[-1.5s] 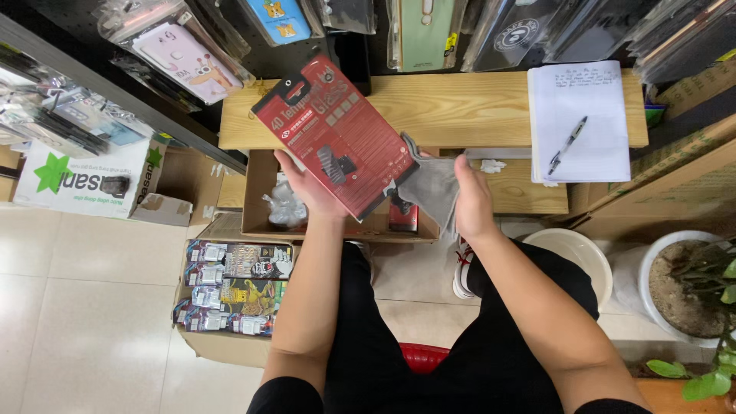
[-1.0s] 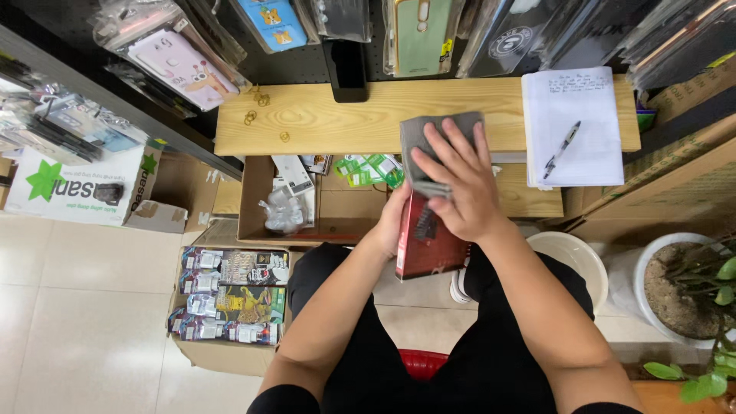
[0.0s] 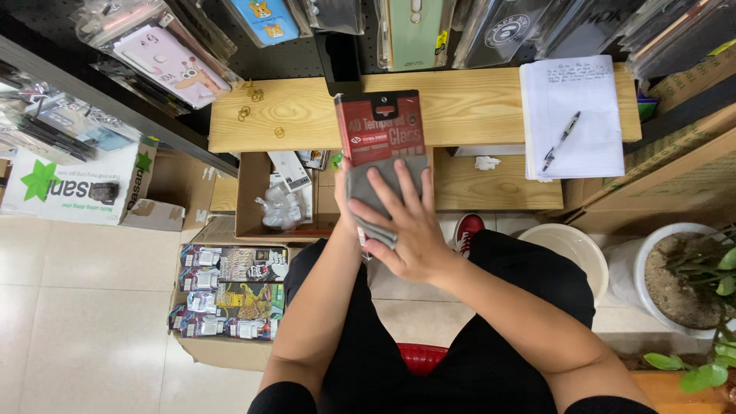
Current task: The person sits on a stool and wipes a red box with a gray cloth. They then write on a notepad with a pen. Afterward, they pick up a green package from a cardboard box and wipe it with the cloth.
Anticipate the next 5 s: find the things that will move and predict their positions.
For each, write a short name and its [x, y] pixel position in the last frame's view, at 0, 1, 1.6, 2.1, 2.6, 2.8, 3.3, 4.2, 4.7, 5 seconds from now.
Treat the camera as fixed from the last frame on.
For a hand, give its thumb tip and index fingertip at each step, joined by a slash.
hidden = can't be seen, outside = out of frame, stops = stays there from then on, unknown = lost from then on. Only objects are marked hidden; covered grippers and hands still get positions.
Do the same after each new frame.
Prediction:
red screen protector box: [385, 170] [406, 181] [412, 193] [317, 155] [301, 147] [342, 149] [402, 178] [415, 194] [414, 195] [372, 160]
gray cloth: [385, 198] [447, 145] [436, 144] [363, 212] [411, 201] [369, 213] [402, 193] [454, 128] [443, 138] [377, 198]
left hand: [344, 145]/[396, 148] [390, 178]/[413, 181] [394, 173]/[425, 182] [290, 145]/[325, 117] [271, 147]/[295, 122] [308, 146]/[325, 133] [362, 149]/[391, 144] [421, 172]/[434, 158] [400, 179]/[429, 186] [341, 143]/[381, 133]
right hand: [364, 249]/[348, 209] [460, 199]/[433, 140] [416, 183]/[413, 141] [358, 261]/[333, 234] [443, 178]/[424, 169] [382, 262]/[348, 226] [390, 214]/[381, 172] [448, 166]/[446, 119] [435, 170]/[431, 125] [363, 260]/[337, 229]

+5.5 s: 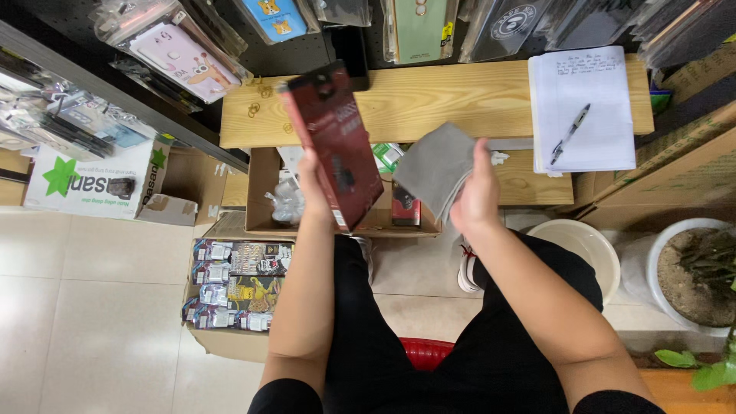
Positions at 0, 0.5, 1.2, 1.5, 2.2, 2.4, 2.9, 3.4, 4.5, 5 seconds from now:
red screen protector box: [333, 146] [379, 167] [304, 152] [322, 156] [278, 357] [260, 345] [263, 347] [353, 313] [337, 307] [325, 326]
gray cloth: [436, 169] [415, 152] [452, 117] [456, 116] stops
white lined notepad: [581, 109] [581, 109] [581, 109] [581, 109] [581, 109] [581, 109] [581, 109] [581, 109] [579, 101] [590, 174]
ballpoint pen: [570, 133] [570, 133] [570, 133] [570, 133] [570, 133] [570, 133] [570, 133] [570, 133] hidden [604, 291]
left hand: [298, 141]/[323, 133] [342, 176]/[375, 136] [273, 161]/[290, 134] [309, 163]/[326, 145] [277, 302]/[297, 300] [251, 331]/[258, 316] [258, 329]/[263, 305] [324, 293]/[329, 283] [315, 296]/[284, 269] [319, 340]/[284, 300]
right hand: [486, 151]/[456, 142] [416, 187]/[405, 150] [487, 109]/[472, 120] [489, 117]/[481, 128] [504, 326]/[501, 300] [499, 329]/[490, 298] [469, 340]/[477, 298] [536, 279]/[546, 260] [608, 145]/[584, 152] [610, 253]/[628, 264]

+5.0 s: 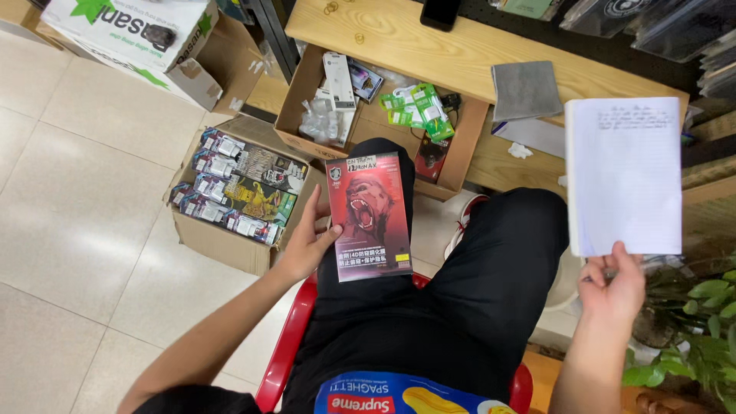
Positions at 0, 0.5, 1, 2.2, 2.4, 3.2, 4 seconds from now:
red screen protector box: [369, 216] [350, 261] stops
white lined notepad: [623, 176] [464, 200] [443, 262] [415, 256] [272, 182] [281, 211] [473, 280]
ballpoint pen: [598, 276] [540, 306] [525, 309] [535, 292] [469, 230] [452, 253] outside
left hand: [345, 236]/[321, 192] [432, 252]/[424, 202] [413, 281]/[415, 258] [384, 279]/[378, 273] [225, 229]/[210, 205] [251, 263]/[226, 236] [432, 307]/[425, 298]
right hand: [617, 244]/[629, 257] [498, 299]/[508, 290] [480, 312]/[480, 305] [499, 285]/[494, 288] [443, 238]/[453, 228] [428, 263]/[429, 258] [630, 413]/[601, 404]

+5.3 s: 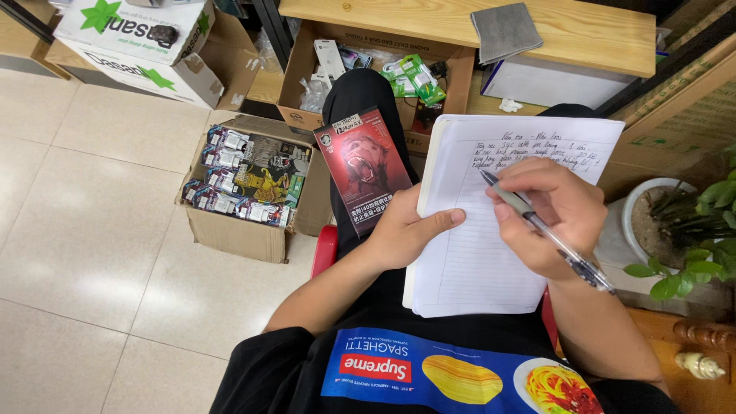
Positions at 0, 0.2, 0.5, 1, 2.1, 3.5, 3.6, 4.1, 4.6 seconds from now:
ballpoint pen: [545, 231] [563, 236] [559, 238] [543, 245] [544, 242] [548, 253] stops
left hand: [460, 220]/[465, 202] [451, 210]/[456, 189] [463, 219]/[455, 218] [462, 223]/[451, 226] [461, 224]/[447, 232] [463, 227]/[451, 234] stops
right hand: [497, 204]/[504, 192] [506, 204]/[517, 198] [497, 206]/[508, 208] [498, 200]/[498, 212] [499, 202]/[501, 209] [503, 207]/[503, 217] [503, 208]/[503, 218] [500, 204]/[500, 216] [502, 202]/[506, 218]

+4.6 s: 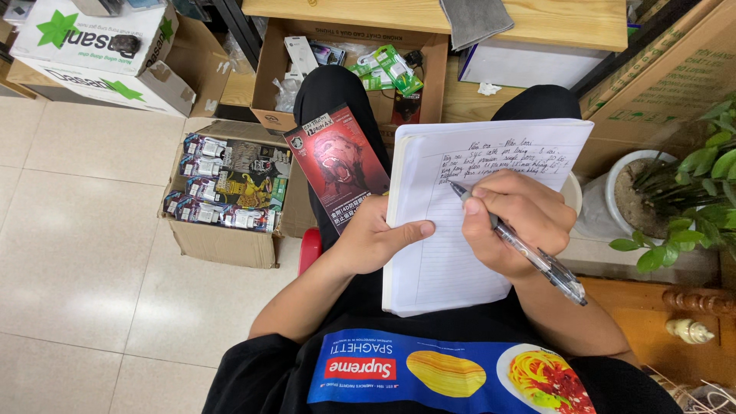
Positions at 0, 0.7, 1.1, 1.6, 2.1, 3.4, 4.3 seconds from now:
ballpoint pen: [516, 241] [517, 246] [522, 246] [536, 237] [534, 230] [528, 232] [527, 231]
right hand: [469, 196]/[475, 211] [472, 200]/[478, 218] [475, 195]/[483, 216] [486, 192]/[495, 212] [485, 189]/[491, 204] stops

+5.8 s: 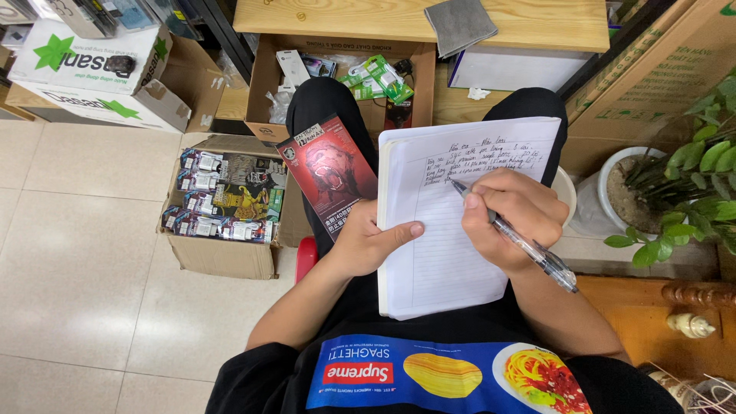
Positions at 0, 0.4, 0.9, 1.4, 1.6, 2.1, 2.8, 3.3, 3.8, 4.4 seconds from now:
ballpoint pen: [513, 236] [515, 237] [516, 238] [544, 241] [538, 240] [537, 236] [526, 239] stops
right hand: [469, 190]/[476, 212] [471, 192]/[476, 213] [473, 193]/[480, 214] [499, 200]/[503, 212] [494, 200]/[497, 210] [488, 195]/[494, 208] [481, 196]/[485, 211] [485, 191]/[490, 207] [481, 188]/[487, 208] [487, 187]/[494, 214]

